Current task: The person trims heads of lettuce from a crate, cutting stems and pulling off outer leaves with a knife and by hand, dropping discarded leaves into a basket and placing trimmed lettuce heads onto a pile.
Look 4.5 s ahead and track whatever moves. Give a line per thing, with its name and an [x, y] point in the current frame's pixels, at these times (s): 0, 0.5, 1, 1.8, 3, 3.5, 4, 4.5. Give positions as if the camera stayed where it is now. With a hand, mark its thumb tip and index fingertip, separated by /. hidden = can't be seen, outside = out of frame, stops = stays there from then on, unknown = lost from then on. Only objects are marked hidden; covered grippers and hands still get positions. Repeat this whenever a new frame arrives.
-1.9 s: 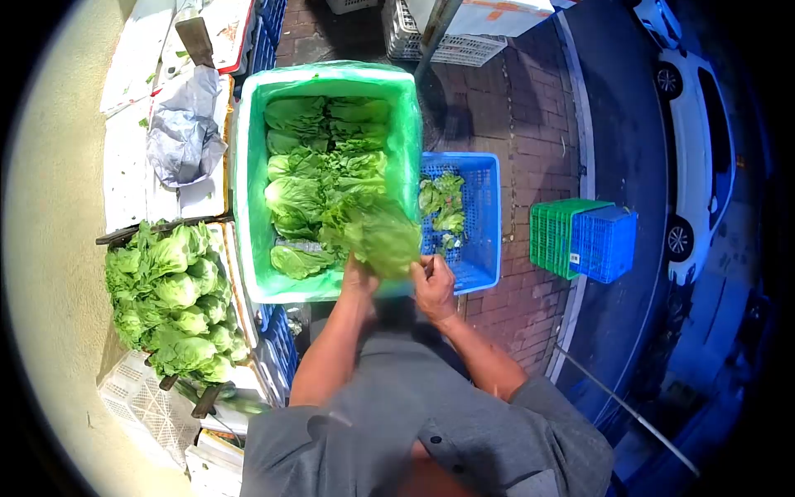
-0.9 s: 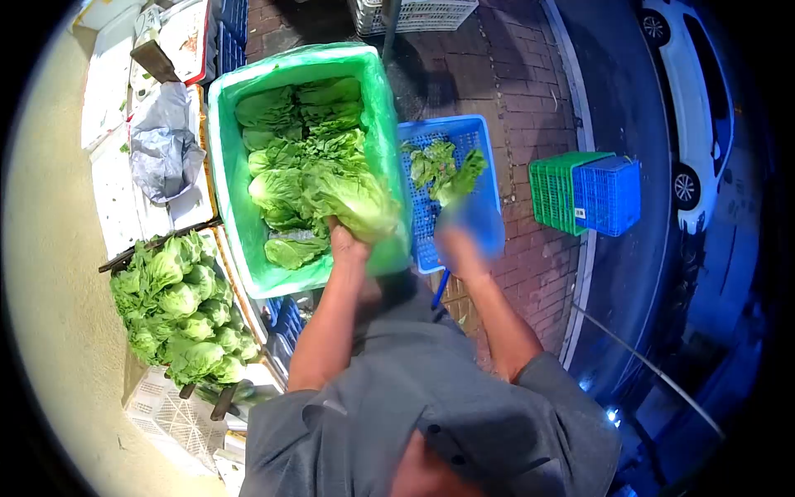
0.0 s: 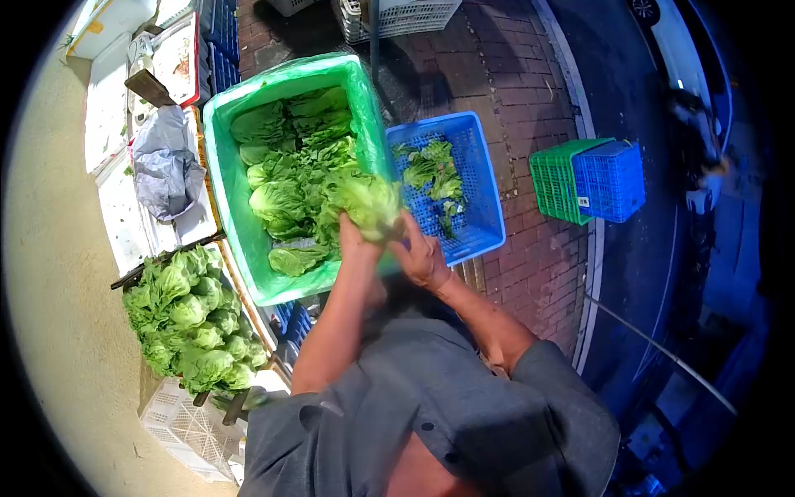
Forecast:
large leafy lettuce head: [365, 204] [368, 204] [369, 202] [385, 199] [379, 193] [369, 184] [346, 218] [313, 217]
blue-handled knife: hidden hidden hidden hidden hidden [442, 254] [408, 281] [386, 234]
left hand: [341, 209]/[370, 195] [347, 210]/[374, 196] [346, 208]/[373, 196] [360, 200]/[387, 187] [355, 198]/[372, 188] [340, 192]/[365, 177] [352, 194]/[371, 182] [305, 192]/[325, 173]
right hand: [394, 244]/[407, 208] [400, 240]/[404, 212] [399, 236]/[401, 209] [413, 238]/[423, 206] [416, 222]/[429, 213] [466, 208]/[460, 213] [400, 233]/[399, 231] [367, 234]/[370, 231]

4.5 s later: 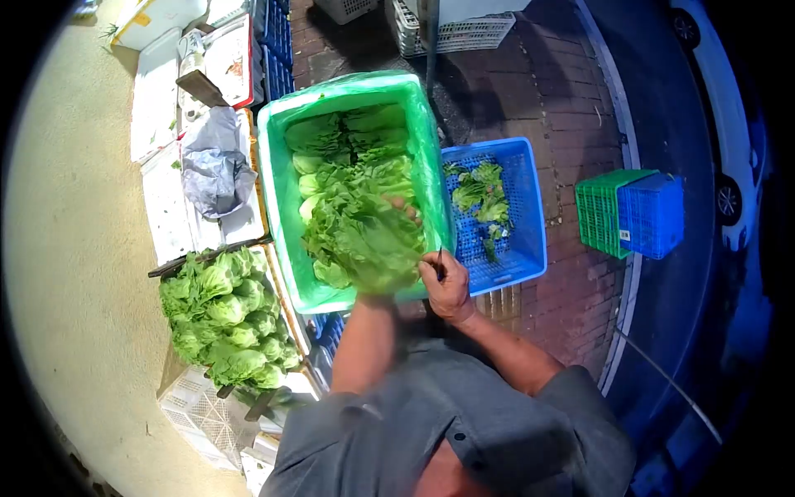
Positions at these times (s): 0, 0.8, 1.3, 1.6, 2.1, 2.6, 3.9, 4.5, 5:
large leafy lettuce head: [370, 242] [379, 230] [381, 227] [374, 229] [371, 239] [266, 333] [188, 320] stops
blue-handled knife: [440, 266] [472, 280] hidden hidden hidden [481, 264] [378, 283] [351, 277] [412, 271]
left hand: [364, 217]/[385, 199] [390, 219]/[392, 201] [370, 215]/[391, 197] [366, 218]/[383, 201] [368, 224]/[387, 207] [258, 326]/[265, 305] [184, 340]/[200, 327] [182, 367]/[191, 361] [200, 349]/[200, 345]
right hand: [422, 264]/[425, 261] [477, 239]/[477, 232] [435, 247]/[431, 228] [434, 247]/[426, 231] [460, 239]/[449, 230] [484, 208]/[470, 212] [342, 231]/[351, 237] [309, 237]/[319, 241] [378, 231]/[383, 231]

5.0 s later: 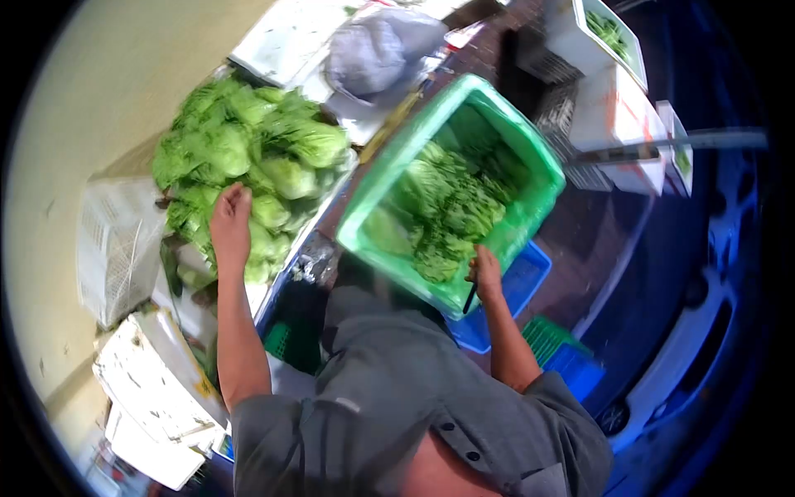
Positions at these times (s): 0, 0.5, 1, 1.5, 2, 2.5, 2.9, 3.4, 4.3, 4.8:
plump pale lettuce head: [420, 186] [420, 186] [428, 184] [425, 190] [461, 210] [447, 235] [445, 241] [499, 239] [538, 277] [535, 292]
blue-handled knife: [472, 292] [479, 323] [475, 331] [476, 327] [457, 268] [451, 284] [447, 296] [515, 290] [521, 338] [523, 358]
left hand: [248, 194]/[241, 187] [415, 182]/[396, 183] [422, 165]/[406, 176] [421, 178]/[396, 182] [460, 235]/[443, 203] [416, 240]/[415, 236] [434, 223]/[453, 229] [490, 231]/[493, 233] [535, 274]/[539, 276] [539, 278]/[537, 281]
right hand: [481, 248]/[472, 247] [486, 286]/[483, 285] [484, 297]/[480, 295] [482, 291]/[479, 288] [484, 231]/[460, 229] [475, 230]/[455, 222] [461, 244]/[448, 241] [506, 287]/[514, 285] [551, 328]/[554, 330] [552, 340]/[551, 338]

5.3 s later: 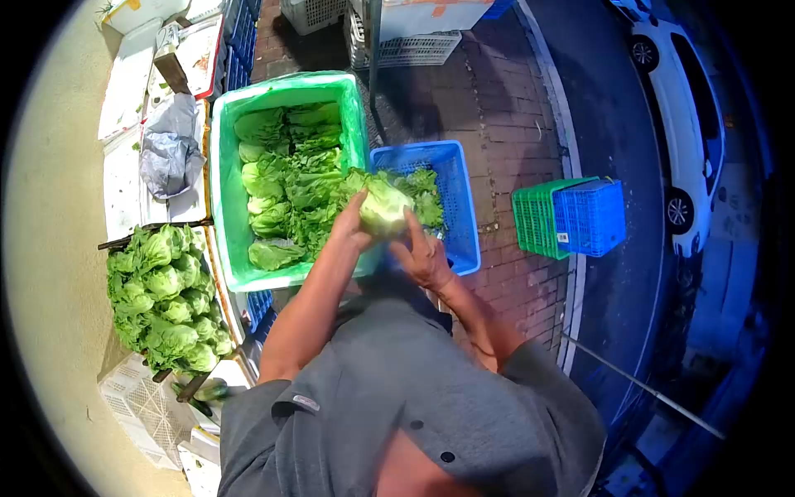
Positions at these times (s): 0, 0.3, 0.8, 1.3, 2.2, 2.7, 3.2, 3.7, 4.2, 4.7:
plump pale lettuce head: [380, 204] [376, 205] [377, 206] [378, 204] [377, 205] [310, 193] [168, 346] [124, 362] [127, 326] [136, 326]
blue-handled knife: hidden hidden hidden hidden hidden [429, 260] [384, 257] [322, 235] [322, 245] [331, 271]
left hand: [363, 190]/[380, 193] [362, 191]/[379, 195] [362, 193]/[379, 197] [362, 191]/[377, 197] [360, 191]/[377, 195] [296, 200]/[308, 187] [162, 357]/[168, 359] [121, 363]/[124, 366] [136, 315]/[142, 333] [142, 301]/[143, 297]
right hand: [398, 245]/[410, 209] [391, 249]/[400, 210] [394, 252]/[396, 214] [395, 247]/[394, 211] [413, 226]/[408, 204] [410, 218]/[404, 214] [346, 221]/[349, 226] [312, 238]/[318, 241] [314, 252]/[321, 252] [314, 231]/[316, 233]

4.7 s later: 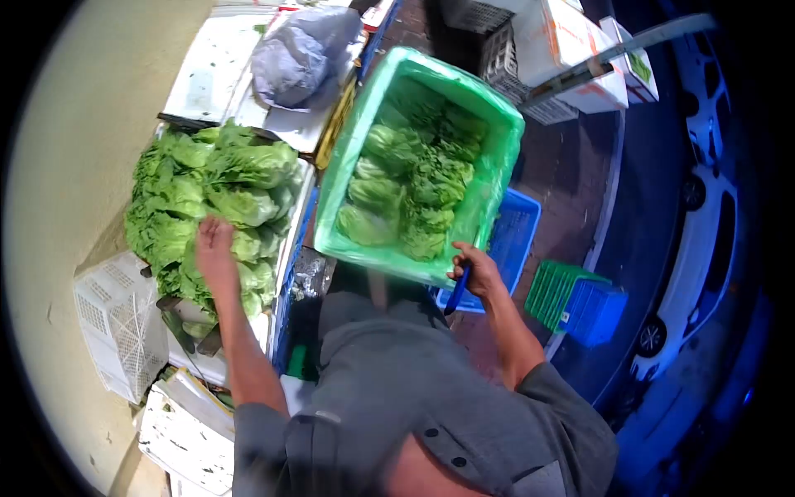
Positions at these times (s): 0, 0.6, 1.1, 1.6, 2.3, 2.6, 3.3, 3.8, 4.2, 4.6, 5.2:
small slender lettuce head: [365, 227] [365, 227] [371, 221] [388, 211] [430, 235] [410, 236] [434, 232] [433, 232] [449, 237] [459, 242] [464, 245]
blue-handled knife: [460, 286] [476, 308] [478, 309] [476, 290] [468, 246] [470, 245] [473, 243] hidden hidden hidden [500, 254]
left hand: [222, 224]/[215, 215] [359, 213]/[343, 218] [368, 207]/[342, 210] [395, 214]/[371, 198] [450, 257]/[450, 226] [433, 255]/[434, 234] [442, 249]/[434, 226] [425, 223]/[435, 220] [437, 226]/[450, 225] [450, 228]/[464, 228] [457, 231]/[472, 232]
right hand: [464, 246]/[456, 244] [474, 281]/[471, 277] [476, 285]/[473, 282] [464, 264]/[460, 257] [460, 232]/[453, 230] [443, 235]/[438, 231] [460, 240]/[460, 230] [470, 261]/[477, 244] [480, 270]/[496, 243] [491, 269]/[504, 244] [503, 269]/[509, 246]

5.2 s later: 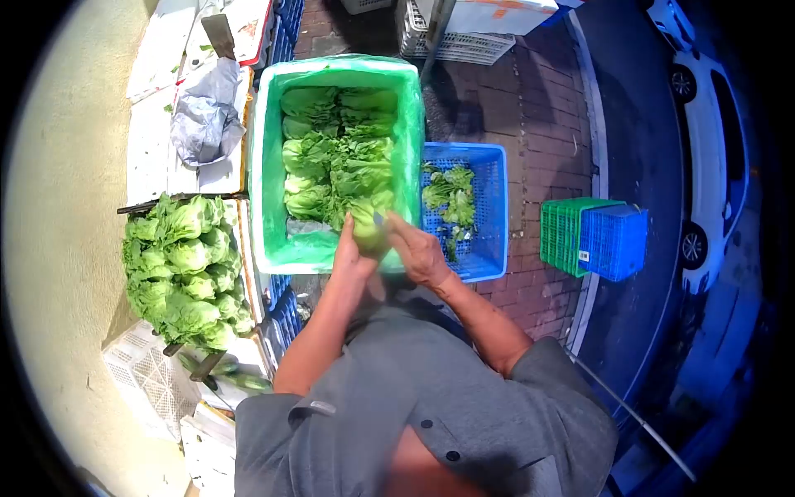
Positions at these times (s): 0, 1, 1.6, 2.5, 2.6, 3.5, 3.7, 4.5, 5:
small slender lettuce head: [369, 225] [432, 195] [433, 193] [362, 196] [330, 208] [111, 281] [126, 260] stops
blue-handled knife: [381, 224] [454, 279] [482, 232] hidden hidden hidden hidden [389, 262] [439, 297]
left hand: [348, 214]/[370, 209] [408, 185]/[442, 176] [409, 183]/[428, 180] [357, 203]/[358, 190] [320, 215]/[320, 197] [110, 278]/[118, 296] [126, 263]/[132, 278] [275, 226]/[282, 225] [287, 149]/[286, 160]
right hand: [392, 238]/[391, 211] [460, 232]/[454, 241] [477, 232]/[484, 225] [504, 213]/[491, 229] [502, 217]/[495, 232] [400, 228]/[403, 235] [402, 235]/[407, 245] [368, 230]/[376, 233] [434, 261]/[435, 266]

